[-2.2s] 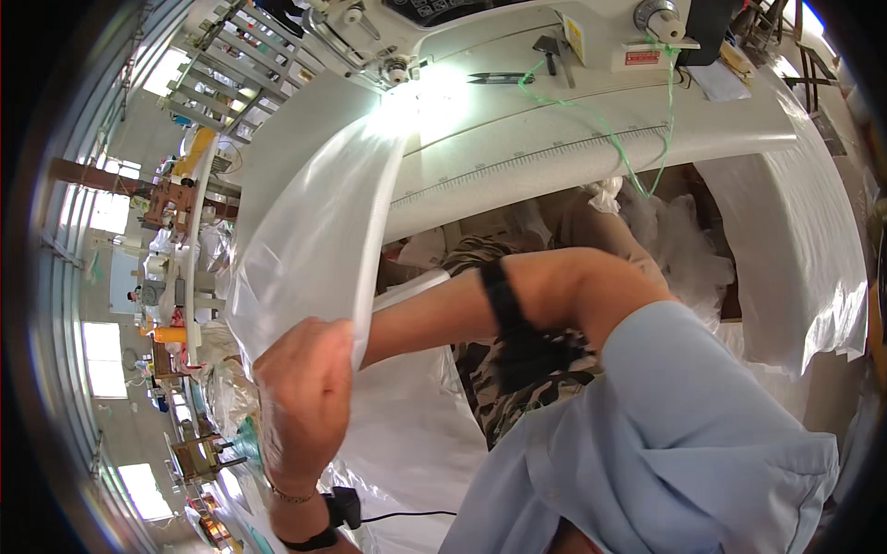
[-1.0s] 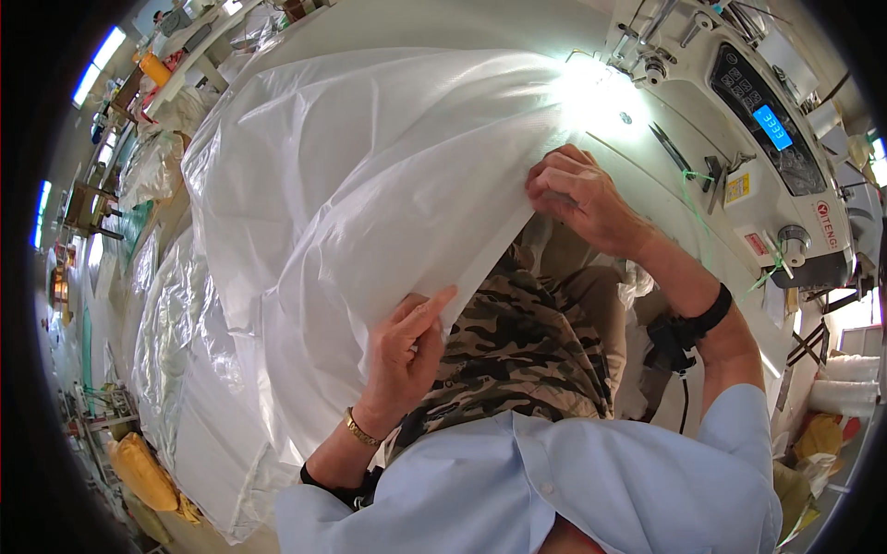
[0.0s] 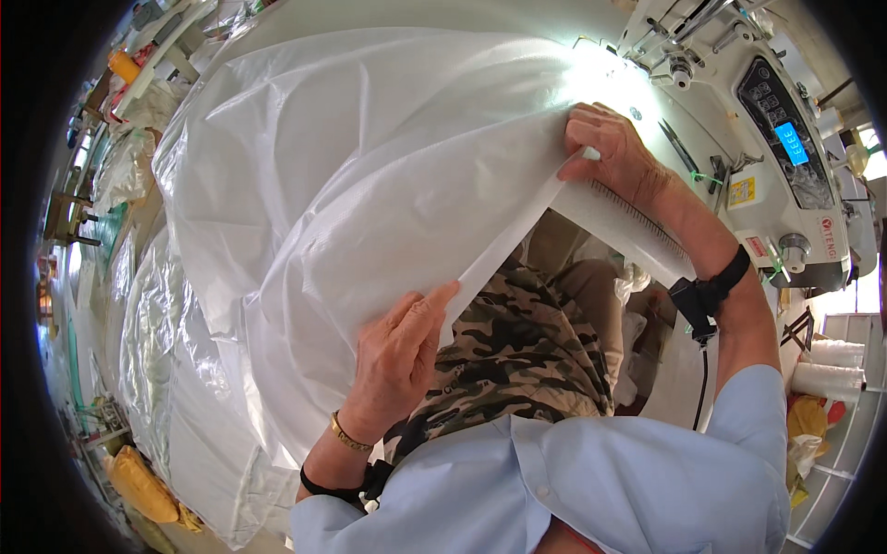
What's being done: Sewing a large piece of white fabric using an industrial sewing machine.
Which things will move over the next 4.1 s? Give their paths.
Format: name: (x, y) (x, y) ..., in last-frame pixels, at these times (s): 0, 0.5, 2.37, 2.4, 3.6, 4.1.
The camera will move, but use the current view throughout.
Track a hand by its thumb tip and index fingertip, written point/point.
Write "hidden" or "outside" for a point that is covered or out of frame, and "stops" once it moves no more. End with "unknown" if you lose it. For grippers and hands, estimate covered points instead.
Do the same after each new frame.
large white woven plastic fabric: (367, 201) (379, 198) (421, 88) (427, 87) (361, 163) (382, 188)
left hand: (440, 316)/(452, 288) (458, 332)/(473, 305) (587, 184)/(595, 142) (589, 209)/(605, 159) (268, 225)/(242, 216) (438, 304)/(419, 294)
right hand: (560, 178)/(586, 149) (576, 128)/(594, 109) (576, 128)/(586, 95) (579, 127)/(590, 94) (529, 284)/(527, 299) (571, 325)/(561, 314)

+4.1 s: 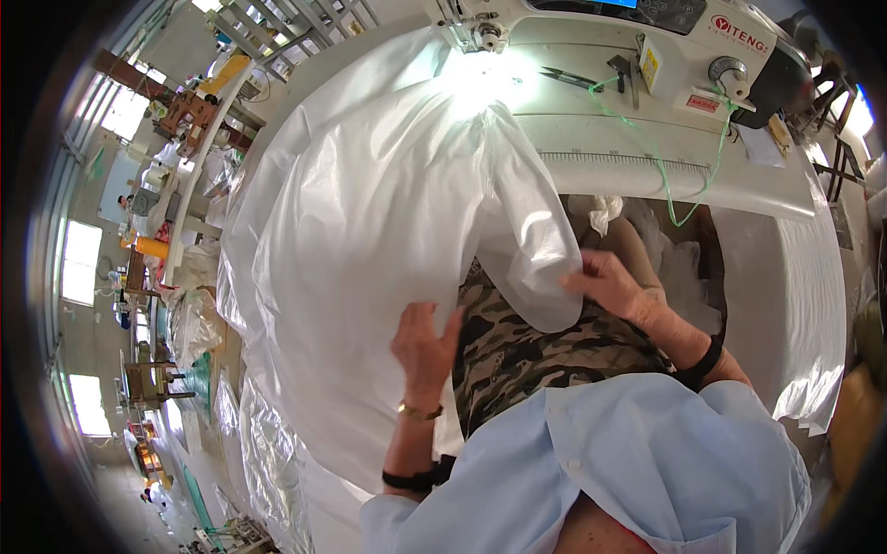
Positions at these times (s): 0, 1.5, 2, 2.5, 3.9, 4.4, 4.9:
large white woven plastic fabric: (367, 249) (396, 249) (398, 248) (391, 268) (384, 292) (395, 294) (391, 319)
left hand: (453, 312)/(437, 311) (498, 295)/(472, 285) (454, 288)/(449, 289) (418, 340)/(421, 340) (440, 353)/(439, 357) (478, 372)/(468, 370) (458, 387)/(447, 396)
right hand: (563, 276)/(557, 273) (494, 400)/(490, 382) (524, 288)/(530, 292) (512, 356)/(516, 359) (475, 380)/(466, 367) (469, 459)/(468, 449) (537, 358)/(517, 350)

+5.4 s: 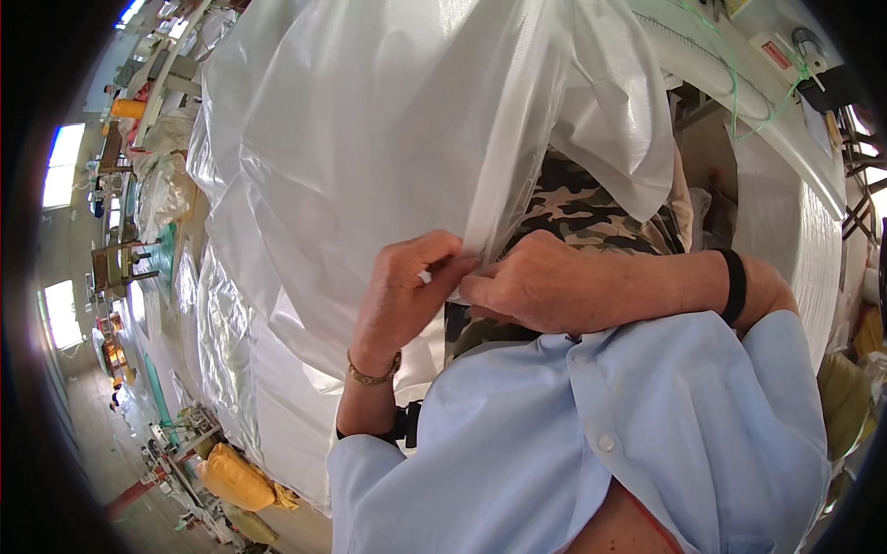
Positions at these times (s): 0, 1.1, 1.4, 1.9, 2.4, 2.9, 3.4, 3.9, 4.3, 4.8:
large white woven plastic fabric: (388, 152) (385, 120) (389, 87) (382, 120) (360, 142) (336, 169) (369, 153) (345, 69) (291, 26) (364, 128)
left hand: (457, 259)/(455, 255) (397, 233)/(386, 246) (402, 245)/(384, 257) (433, 250)/(410, 266) (444, 255)/(436, 262) (441, 272)/(449, 266) (445, 237)/(444, 263) (279, 203)/(272, 207) (300, 258)/(297, 255) (455, 256)/(458, 249)
right hand: (489, 310)/(499, 292) (519, 119)/(526, 75) (420, 281)/(411, 255) (626, 204)/(639, 199) (540, 310)/(538, 293) (491, 295)/(475, 280) (480, 290)/(479, 288) (465, 152)/(474, 72) (360, 139)/(350, 117) (514, 184)/(497, 172)

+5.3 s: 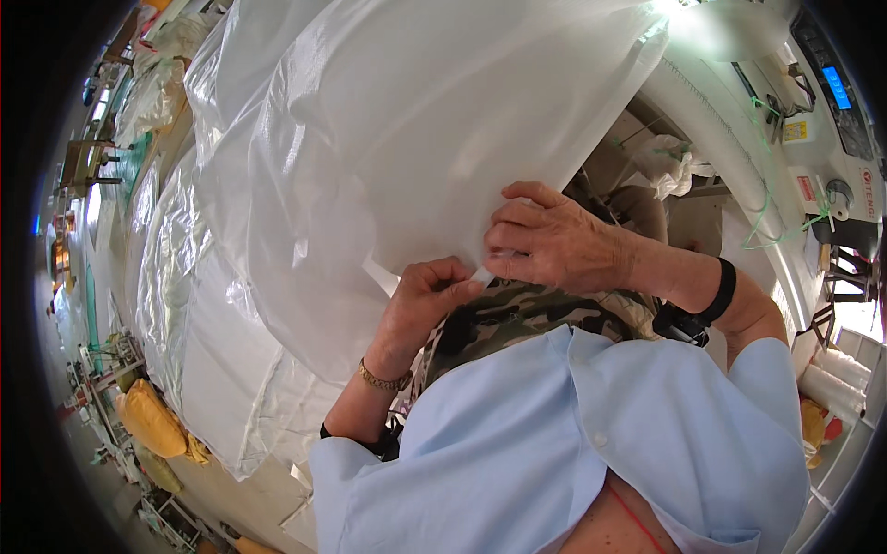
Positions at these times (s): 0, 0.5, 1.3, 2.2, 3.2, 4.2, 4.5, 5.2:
large white woven plastic fabric: (402, 152) (399, 176) (402, 116) (424, 41) (484, 11) (496, 11) (474, 16) outside
left hand: (481, 283)/(470, 295) (483, 282)/(479, 248) (474, 271)/(488, 251) (450, 273)/(469, 256) (523, 233)/(520, 237) (570, 185)/(587, 173) (562, 179)/(584, 167) (542, 74)/(563, 68)
right hand: (516, 270)/(511, 264) (506, 271)/(499, 264) (514, 242)/(534, 218) (609, 101)/(629, 83) (636, 33)/(654, 18) (658, 50)/(668, 30) (577, 144)/(588, 130) (435, 41)/(444, 27)

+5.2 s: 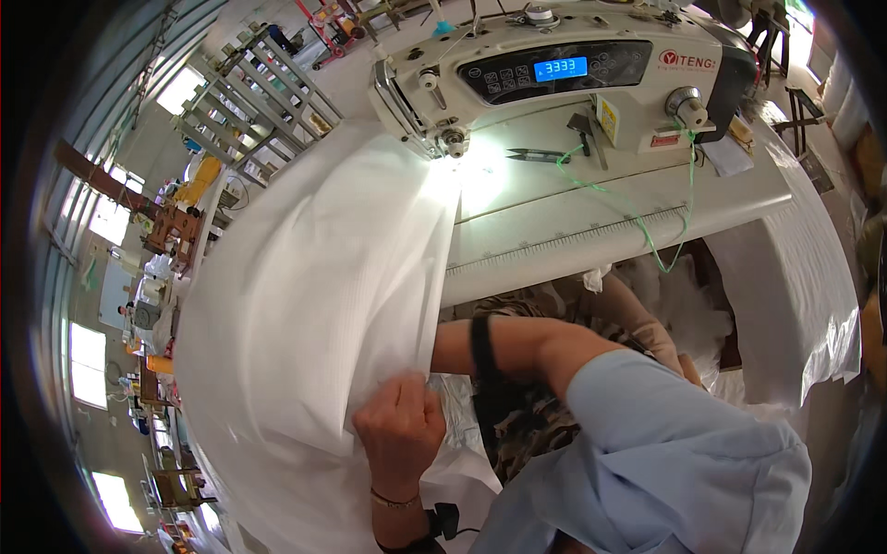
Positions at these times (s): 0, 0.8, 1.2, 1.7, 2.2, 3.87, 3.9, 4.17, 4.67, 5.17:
large white woven plastic fabric: (319, 332) (355, 347) (356, 330) (351, 319) (337, 311) (334, 302) (334, 302) (330, 319) (360, 303) (368, 308)
left hand: (418, 395)/(421, 382) (482, 401)/(480, 381) (492, 390)/(492, 381) (483, 314)/(478, 320) (468, 227)/(463, 231) (454, 214)/(455, 215) (455, 213)/(456, 214) (455, 216)/(454, 217) (229, 302)/(223, 290) (311, 306)/(309, 300)
right hand: (375, 361)/(371, 345) (460, 240)/(460, 226) (463, 231)/(466, 201) (463, 231)/(466, 198) (472, 208)/(468, 196) (467, 203)/(470, 191) (468, 202)/(471, 191) (471, 208)/(467, 196) (479, 216)/(461, 193) (465, 212)/(460, 207)

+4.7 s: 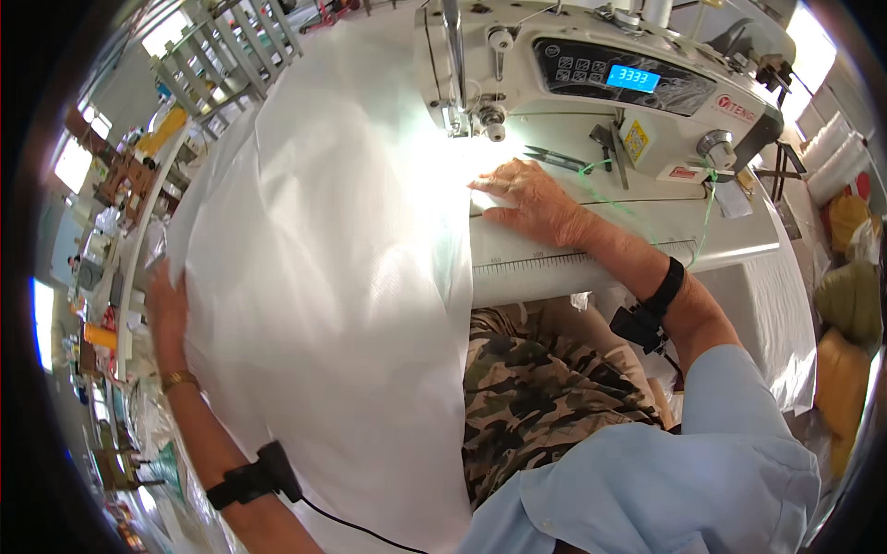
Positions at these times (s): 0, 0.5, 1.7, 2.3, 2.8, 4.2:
large white woven plastic fabric: (333, 291) (338, 297) (289, 392) (277, 453) (228, 409) (342, 387)
left hand: (176, 269)/(172, 253) (269, 285)/(267, 277) (443, 451)/(414, 434) unknown
right hand: (489, 212)/(473, 183) (472, 205)/(466, 198) (346, 413)/(349, 429) (371, 376)/(377, 334) (374, 400)/(365, 383) (484, 375)/(471, 355)

